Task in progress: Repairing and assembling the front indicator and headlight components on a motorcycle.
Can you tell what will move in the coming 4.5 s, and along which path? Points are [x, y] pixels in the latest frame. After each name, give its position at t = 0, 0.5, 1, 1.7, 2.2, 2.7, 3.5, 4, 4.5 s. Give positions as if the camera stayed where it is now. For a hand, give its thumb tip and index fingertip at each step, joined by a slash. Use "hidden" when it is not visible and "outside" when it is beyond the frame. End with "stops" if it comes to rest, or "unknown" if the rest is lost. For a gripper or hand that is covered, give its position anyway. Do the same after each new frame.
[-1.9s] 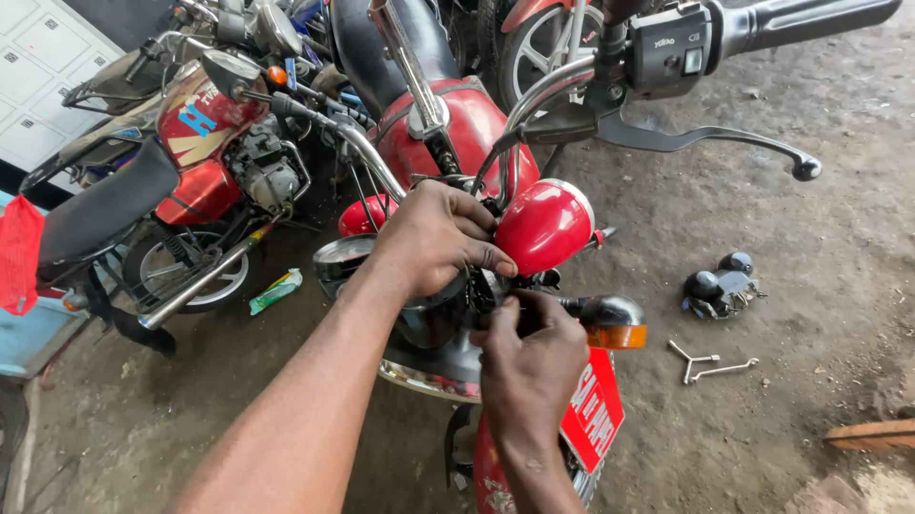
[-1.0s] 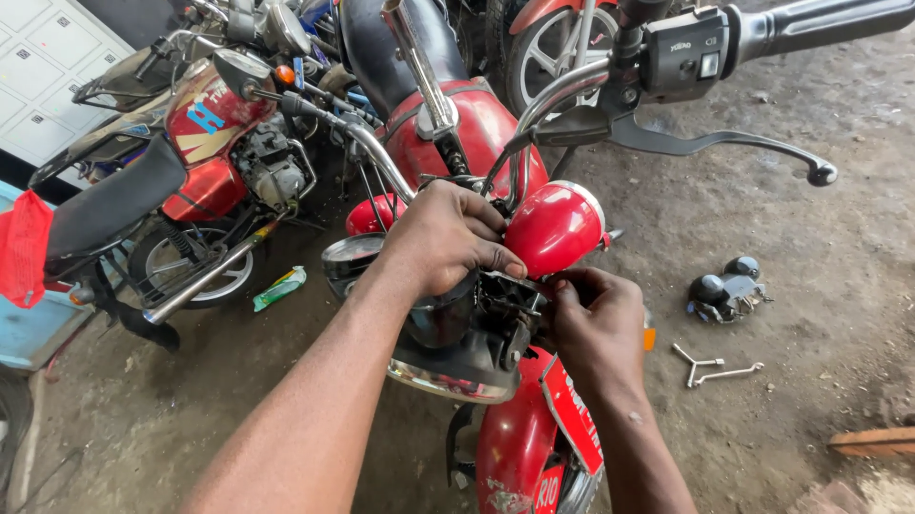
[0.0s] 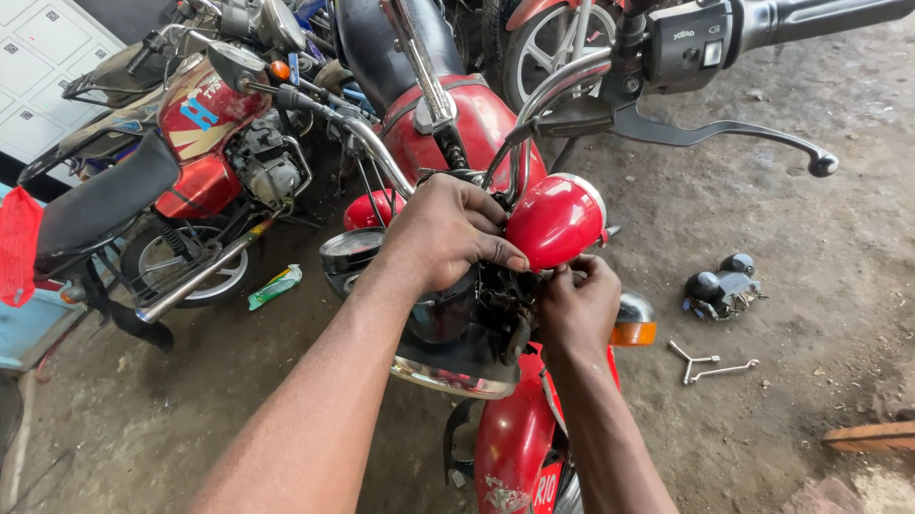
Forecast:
small silver wrench: [535, 277] [533, 276] [503, 276] [505, 278] [510, 282] [495, 281] [524, 280] [535, 278] [526, 276]
right hand: [571, 264]/[560, 261] [556, 264]/[542, 285] [515, 256]/[511, 277] [524, 276]/[514, 293] [532, 282]/[524, 292] [499, 284]/[498, 290] [550, 290]/[535, 291] [553, 267]/[538, 273] [551, 275]/[545, 280]

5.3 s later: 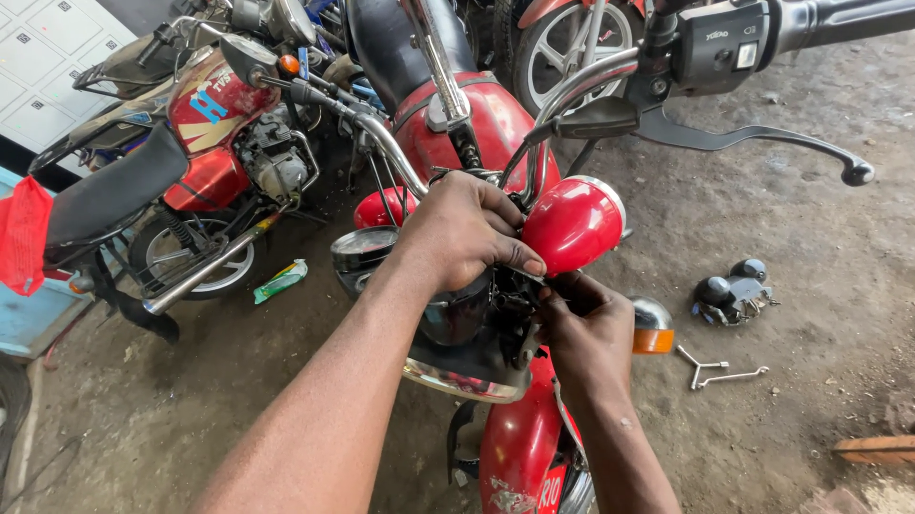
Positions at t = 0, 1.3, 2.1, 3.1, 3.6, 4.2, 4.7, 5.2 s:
small silver wrench: [530, 280] hidden hidden [534, 296] [533, 286] [525, 273] [508, 282] [520, 285]
right hand: [542, 286]/[534, 281] [536, 271]/[535, 276] [516, 282]/[515, 294] [558, 314]/[547, 295] [556, 290]/[555, 287] [557, 279]/[550, 271] [514, 290]/[521, 288] [519, 331]/[511, 314]

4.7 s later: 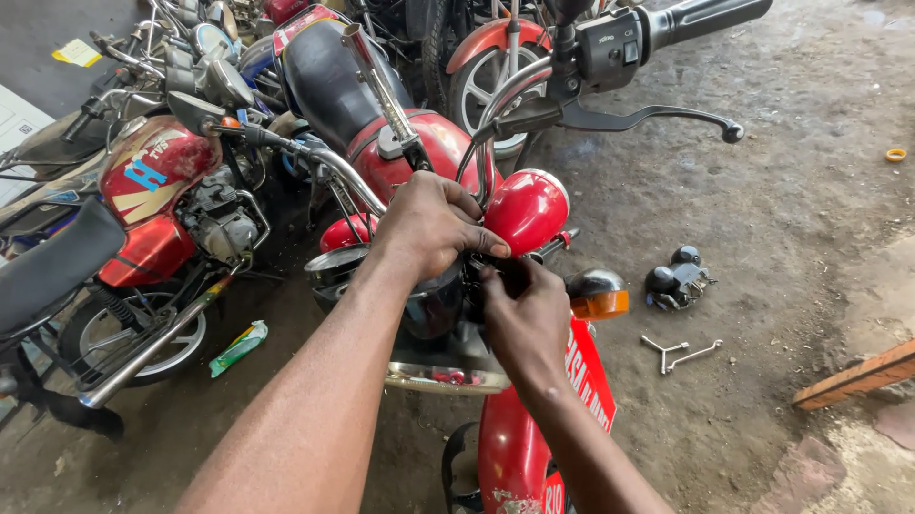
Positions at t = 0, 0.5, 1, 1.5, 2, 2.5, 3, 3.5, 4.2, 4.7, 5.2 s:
small silver wrench: [479, 266] [490, 265] [502, 265] [503, 263] [491, 263] [481, 270] [478, 269] [473, 268] [494, 264] [491, 267] [499, 264]
right hand: [486, 270]/[491, 271] [497, 313]/[486, 300] [509, 278]/[518, 279] [538, 256]/[532, 251] [519, 262]/[518, 255] [499, 266]/[486, 274] [490, 312]/[485, 305] [502, 286]/[483, 282] [523, 264]/[516, 267] [516, 264]/[516, 262] [529, 256]/[525, 257]

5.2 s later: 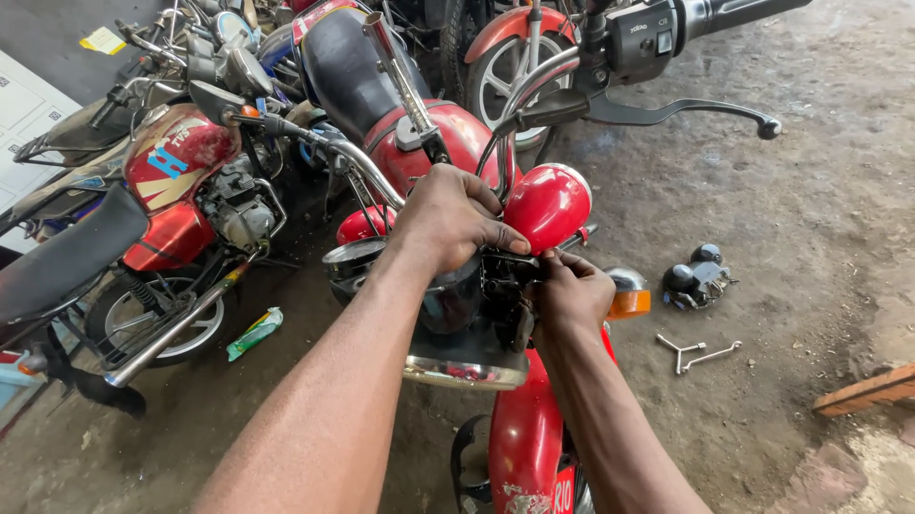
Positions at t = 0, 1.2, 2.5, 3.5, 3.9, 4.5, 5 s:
small silver wrench: [518, 260] hidden [516, 267] [501, 264] [493, 271] [508, 273] [520, 274]
right hand: [549, 252]/[545, 253] [502, 304]/[509, 297] [552, 269]/[549, 256] [521, 265]/[513, 272] [497, 305]/[506, 282] [499, 298]/[497, 279] [557, 260]/[551, 255]

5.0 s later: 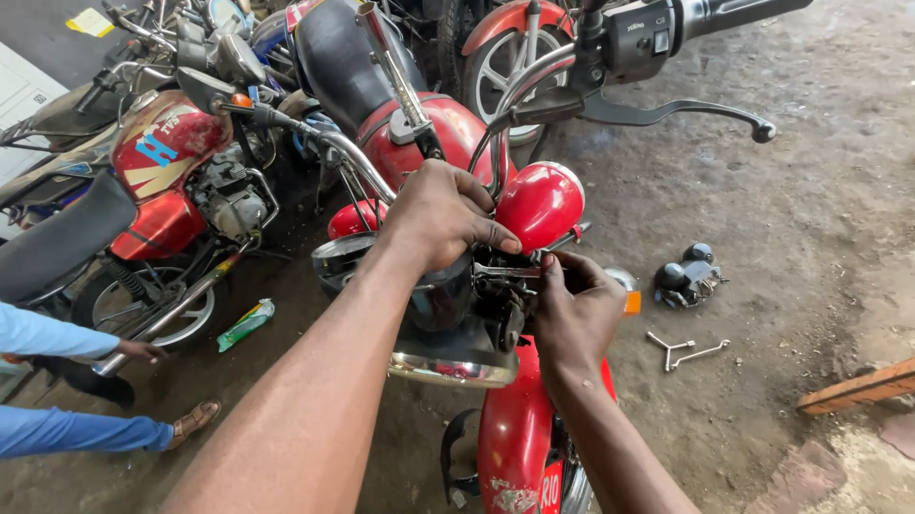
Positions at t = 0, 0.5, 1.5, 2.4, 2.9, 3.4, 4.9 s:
small silver wrench: [512, 271] [506, 257] [504, 256] [493, 262] [480, 277] hidden [503, 263]
right hand: [549, 258]/[544, 253] [548, 247]/[544, 246] [539, 253]/[535, 248] [510, 261]/[498, 262] [484, 295]/[483, 269] [488, 284]/[488, 271] [518, 251]/[510, 263]

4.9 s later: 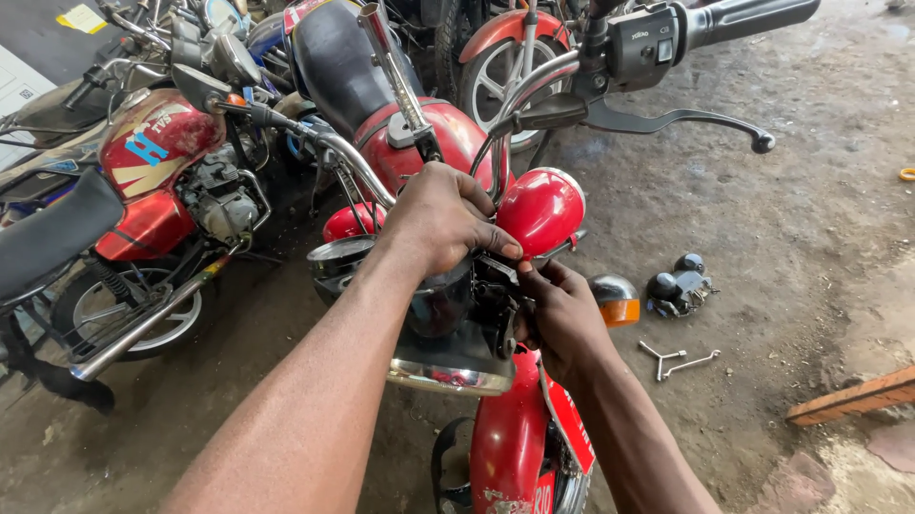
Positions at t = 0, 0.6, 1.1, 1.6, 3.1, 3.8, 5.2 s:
small silver wrench: [502, 270] hidden hidden [482, 266] [498, 267] hidden hidden
left hand: [522, 265]/[501, 224] [523, 261]/[504, 226] [520, 264]/[497, 224] [519, 265]/[498, 225] [518, 267]/[498, 229] [517, 265]/[495, 224] [502, 273]/[420, 255]
right hand: [518, 258]/[509, 271] [469, 273]/[475, 281] [485, 304]/[481, 288] [487, 304]/[501, 300] [524, 268]/[515, 269] [479, 301]/[472, 287] [489, 287]/[486, 271]

